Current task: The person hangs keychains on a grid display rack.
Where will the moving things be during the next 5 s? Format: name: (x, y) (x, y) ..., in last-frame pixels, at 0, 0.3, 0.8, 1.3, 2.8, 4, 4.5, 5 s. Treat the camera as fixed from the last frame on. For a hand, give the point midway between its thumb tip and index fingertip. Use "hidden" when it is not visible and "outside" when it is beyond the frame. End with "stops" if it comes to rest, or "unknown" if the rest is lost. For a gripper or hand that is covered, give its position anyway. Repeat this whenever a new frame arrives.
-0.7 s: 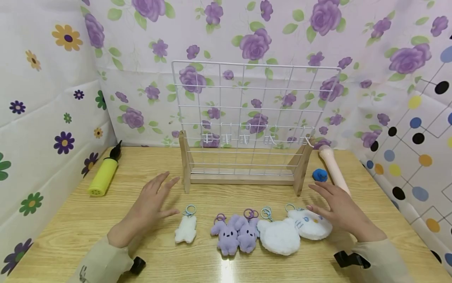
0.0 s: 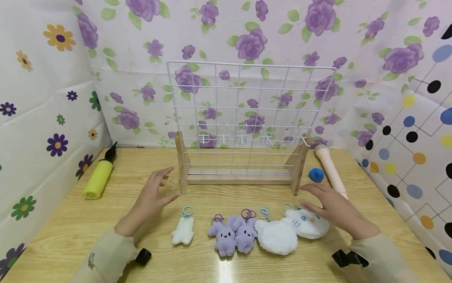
white and blue cat plush keychain: (309, 224) (309, 224) (309, 224) (309, 224) (305, 227) (311, 226) (311, 222) (306, 199)
left hand: (175, 180) (176, 176) (180, 174) stops
right hand: (296, 194) (293, 196) (291, 198) (284, 201) (284, 205) (300, 197) (308, 192) (313, 179)

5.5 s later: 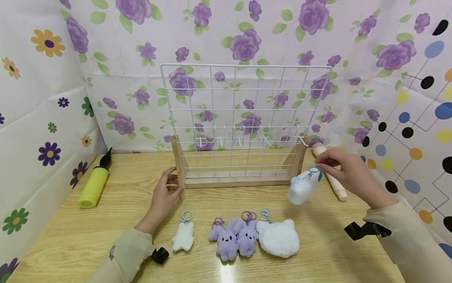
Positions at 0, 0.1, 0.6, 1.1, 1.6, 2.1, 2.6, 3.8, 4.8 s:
white and blue cat plush keychain: (303, 188) (304, 186) (300, 173) (299, 172) (294, 171) stops
right hand: (311, 164) (310, 162) (306, 149) (304, 145) (302, 145) (311, 140) (308, 151) (275, 195) (262, 211)

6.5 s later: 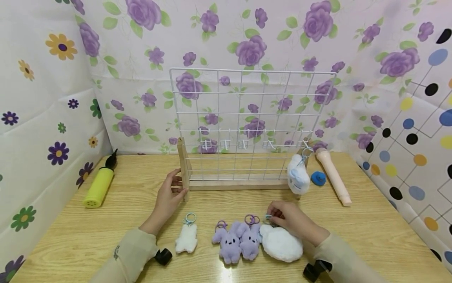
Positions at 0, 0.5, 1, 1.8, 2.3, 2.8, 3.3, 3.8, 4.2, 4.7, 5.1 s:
white and blue cat plush keychain: (282, 243) (282, 243) (282, 243) (281, 238) (276, 217) (275, 202) (276, 186) (270, 175) stops
right hand: (265, 215) (268, 213) (270, 211) (275, 206) (276, 195) (275, 177) (276, 161) (273, 151) stops

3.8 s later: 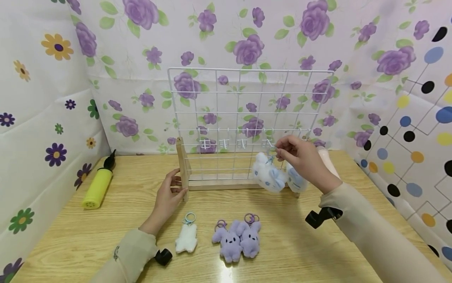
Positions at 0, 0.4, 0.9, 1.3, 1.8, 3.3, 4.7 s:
right hand: (272, 149) (272, 148) (271, 148) (272, 148) (276, 145) (267, 187) (246, 213)

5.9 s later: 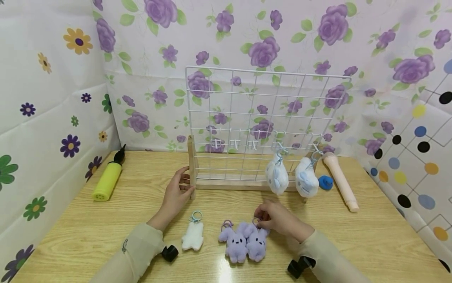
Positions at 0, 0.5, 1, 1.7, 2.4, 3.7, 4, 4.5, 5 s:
purple bunny plush keychain: (256, 244) (257, 244) (257, 244) (259, 244) (268, 217) (257, 182) (259, 175) (256, 170) (253, 171)
right hand: (252, 218) (253, 219) (256, 217) (261, 214) (267, 199) (262, 160) (261, 153) (257, 149) (254, 149)

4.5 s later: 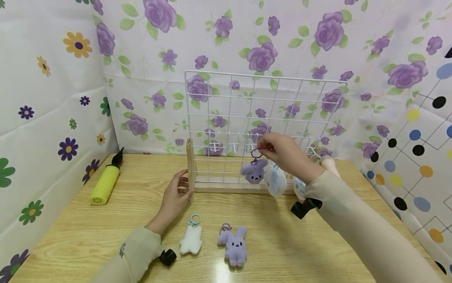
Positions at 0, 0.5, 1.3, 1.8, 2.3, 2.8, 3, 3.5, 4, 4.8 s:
right hand: (255, 151) (253, 152) (254, 148) (264, 141) (273, 146) (273, 167) (270, 174) (255, 195) (240, 210) (227, 223)

